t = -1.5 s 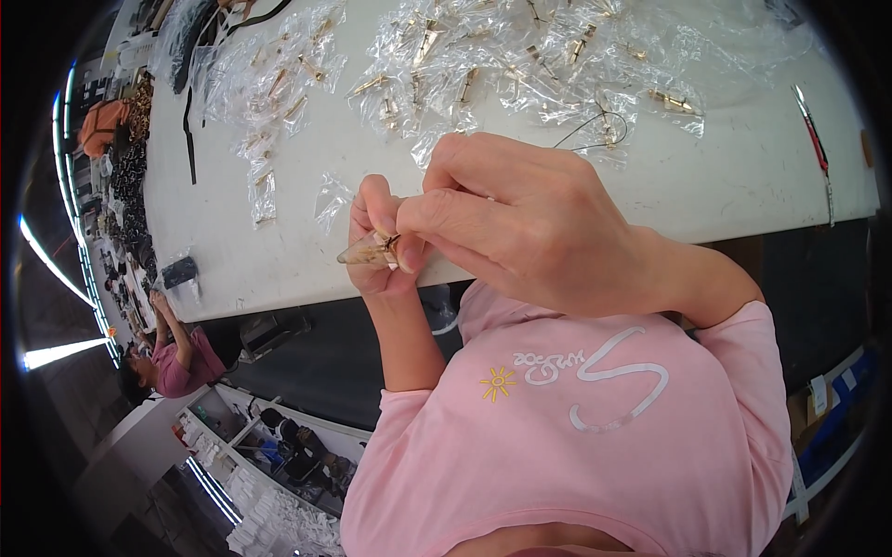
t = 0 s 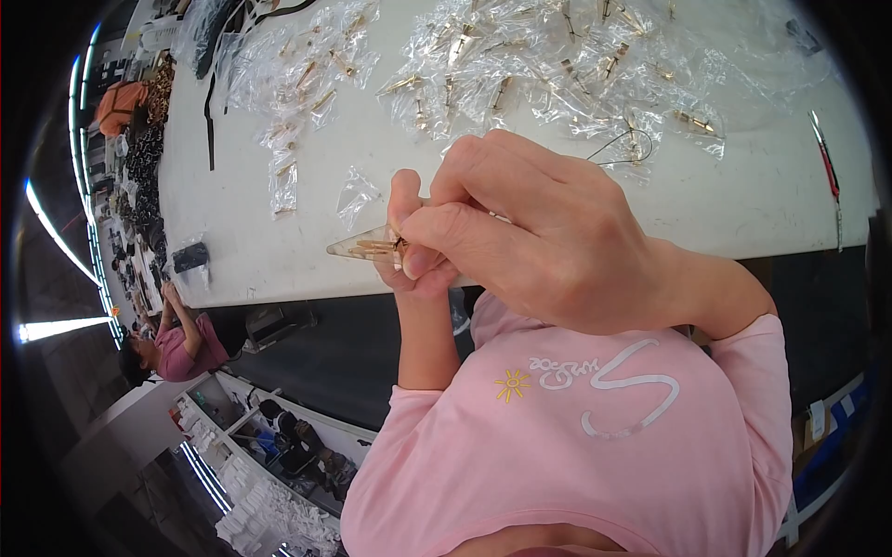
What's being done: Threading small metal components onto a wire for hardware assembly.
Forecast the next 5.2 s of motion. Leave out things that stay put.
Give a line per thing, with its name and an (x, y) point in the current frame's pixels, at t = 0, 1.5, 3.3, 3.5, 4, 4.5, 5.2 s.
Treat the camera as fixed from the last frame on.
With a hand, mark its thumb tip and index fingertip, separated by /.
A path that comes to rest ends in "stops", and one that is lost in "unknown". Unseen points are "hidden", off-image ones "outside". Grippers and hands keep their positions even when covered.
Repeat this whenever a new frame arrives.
gold metal clasp with pointed tab: (372, 248) (381, 240) (470, 188) (482, 175) (342, 148) (334, 130) (456, 149)
black thread with needle: (622, 135) (625, 138) hidden (485, 190) (574, 104) (575, 101) (497, 120)
left hand: (383, 250)/(398, 224) (389, 240)/(403, 217) (477, 192)/(465, 173) (474, 166)/(464, 157) (341, 177)/(334, 167) (335, 156)/(337, 146) (441, 172)/(414, 158)
right hand: (463, 259)/(476, 242) (456, 250)/(438, 224) (506, 206)/(486, 196) (525, 179)/(511, 179) unknown

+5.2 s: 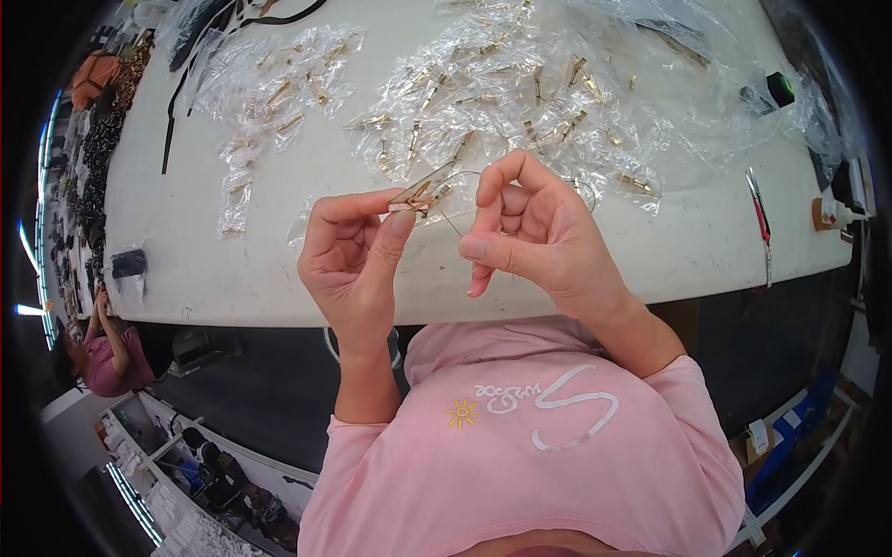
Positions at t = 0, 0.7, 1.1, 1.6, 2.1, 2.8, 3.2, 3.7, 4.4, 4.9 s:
gold metal clasp with pointed tab: (422, 194) (444, 205) (452, 202) (495, 181) (505, 125) (429, 100) (402, 101) (434, 117) (467, 131) (485, 135)
black thread with needle: (467, 173) (460, 176) (454, 180) (536, 221) (540, 169) (548, 71) (622, 115) (633, 97) (620, 69) (624, 71)
left hand: (405, 214)/(382, 197) (427, 224)/(412, 210) (432, 228)/(418, 212) (475, 185)/(474, 174) (487, 125)/(489, 122) (420, 105)/(428, 93) (386, 116)/(398, 105) (408, 129)/(420, 119) (449, 143)/(442, 130) (468, 151)/(460, 132)
right hand: (471, 247)/(481, 204) (466, 240)/(480, 201) (473, 235)/(489, 181) (533, 190)/(525, 168) (534, 136)/(535, 129) (747, 61)/(738, 53) (852, 167)/(849, 147) (780, 53)/(761, 24) (516, 119)/(508, 119) (520, 117)/(521, 126)

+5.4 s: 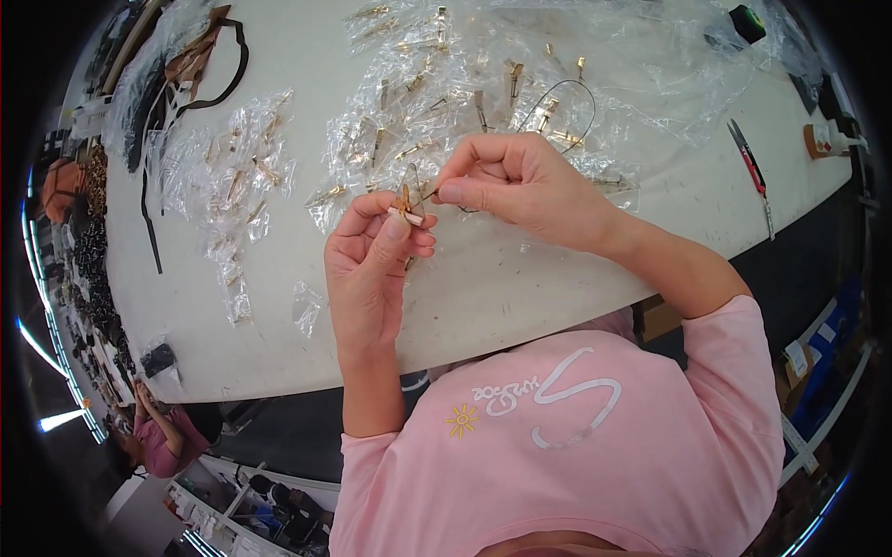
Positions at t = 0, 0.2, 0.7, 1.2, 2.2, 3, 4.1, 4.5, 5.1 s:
gold metal clasp with pointed tab: (407, 199) (417, 199) (398, 201) (401, 208) (410, 210) (415, 210) (438, 218) (444, 218) (282, 226)
black thread with needle: (560, 82) (560, 85) (560, 83) (557, 86) (556, 87) (558, 87) (549, 86) (545, 100) (531, 127)
left hand: (392, 218)/(398, 199) (405, 215)/(410, 198) (384, 220)/(388, 205) (383, 228)/(385, 217) (393, 225)/(395, 212) (398, 224)/(400, 211) (431, 227)/(425, 215) (441, 228)/(436, 216) (282, 251)/(280, 239)
right hand: (450, 198)/(443, 196) (463, 196)/(467, 193) (475, 170)/(466, 166) (466, 182)/(442, 177) (459, 198)/(442, 192) (456, 199)/(444, 193) (455, 221)/(440, 209) (469, 218)/(455, 222) unknown

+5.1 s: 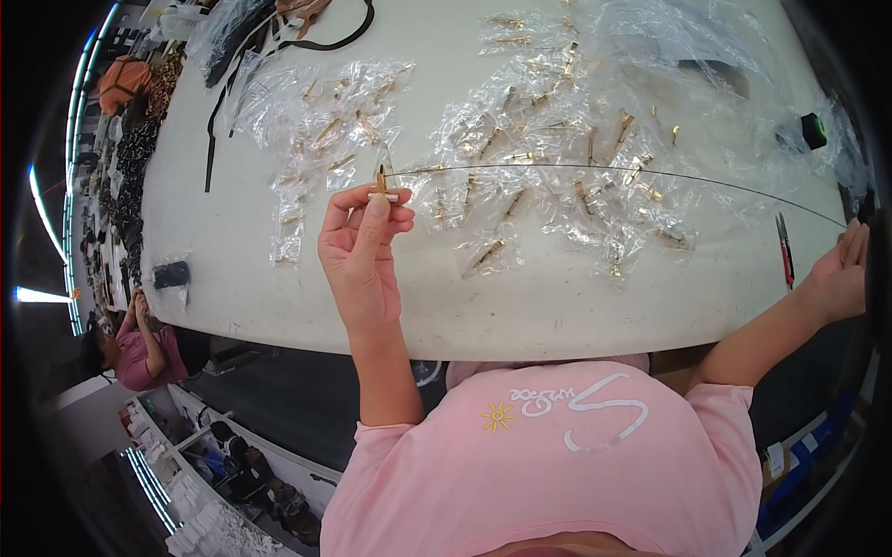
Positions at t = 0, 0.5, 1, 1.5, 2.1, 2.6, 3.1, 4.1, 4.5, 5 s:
gold metal clasp with pointed tab: (383, 178) (466, 174) (504, 183) (515, 188) (522, 208) (512, 209) (475, 202) (454, 209) (496, 222) (510, 228)
black thread with needle: (620, 168) (542, 186) (570, 255) (570, 253) (576, 224) (551, 221) (583, 137) (641, 155) (666, 165) (665, 168)
left hand: (376, 201)/(375, 190) (457, 196)/(457, 180) (493, 198)/(488, 184) (500, 203)/(495, 189) (504, 217)/(505, 200) (496, 215)/(500, 196) (467, 211)/(470, 196) (441, 220)/(442, 208) (480, 232)/(472, 216) (494, 239)/(487, 219)

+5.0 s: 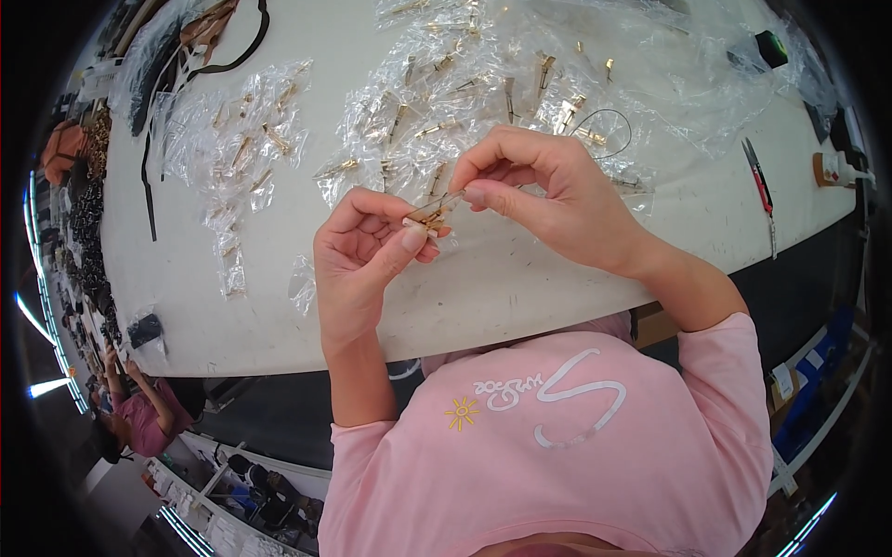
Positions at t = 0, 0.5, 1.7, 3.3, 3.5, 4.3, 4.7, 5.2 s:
gold metal clasp with pointed tab: (432, 214) (444, 221) (448, 221) (344, 173) (342, 174) (427, 187) (428, 187) (440, 214)
black thread with needle: (599, 110) (601, 115) (601, 121) (553, 117) (440, 171) (574, 143) (498, 234) (483, 224)
left hand: (416, 230)/(405, 210) (429, 233)/(422, 211) (440, 227)/(434, 214) (330, 196)/(329, 182) (334, 205)/(334, 184) (411, 206)/(399, 190) (416, 208)/(401, 190) (422, 223)/(416, 207)
right hand: (474, 194)/(463, 189) (474, 205)/(453, 202) (471, 232)/(469, 215) (774, 83)/(753, 55) (546, 125)/(520, 110) (464, 214)/(484, 186) (463, 209)/(484, 186) (482, 180)/(454, 155)

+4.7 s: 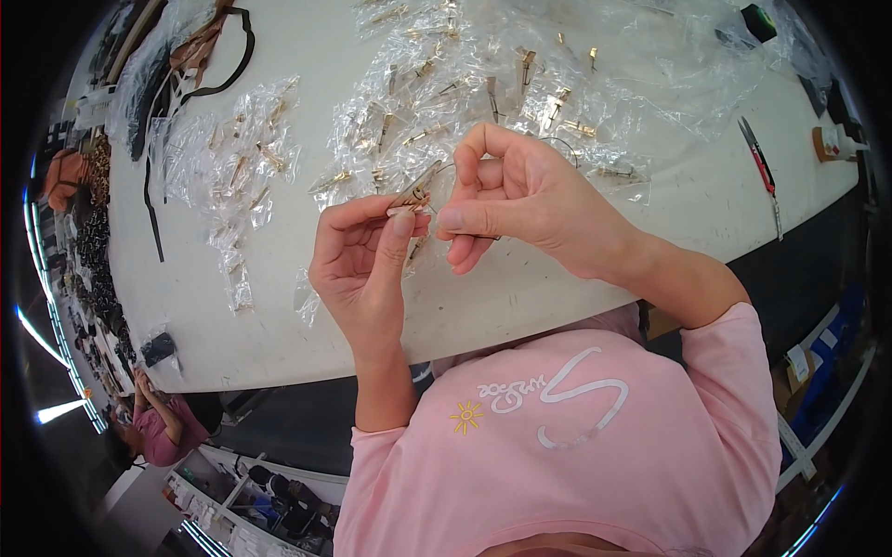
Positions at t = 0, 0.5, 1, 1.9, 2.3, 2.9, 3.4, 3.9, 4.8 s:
gold metal clasp with pointed tab: (415, 195) (429, 220) (398, 222) (318, 250) (333, 216) (444, 217) (428, 198) (429, 207) (434, 208)
black thread with needle: (485, 237) (470, 228) (479, 195) (562, 147) (556, 122) (591, 86) (591, 86) (573, 93) (444, 155)
left hand: (404, 217)/(388, 200) (412, 230)/(406, 215) (385, 239)/(389, 220) (305, 267)/(308, 253) (317, 234)/(319, 217) (428, 227)/(446, 204) (427, 200)/(415, 180) (416, 195)/(406, 182) (433, 200)/(424, 192)
right hand: (447, 215)/(468, 189) (466, 184)/(435, 162) (499, 140)/(497, 138) (826, 89)/(824, 93) unknown

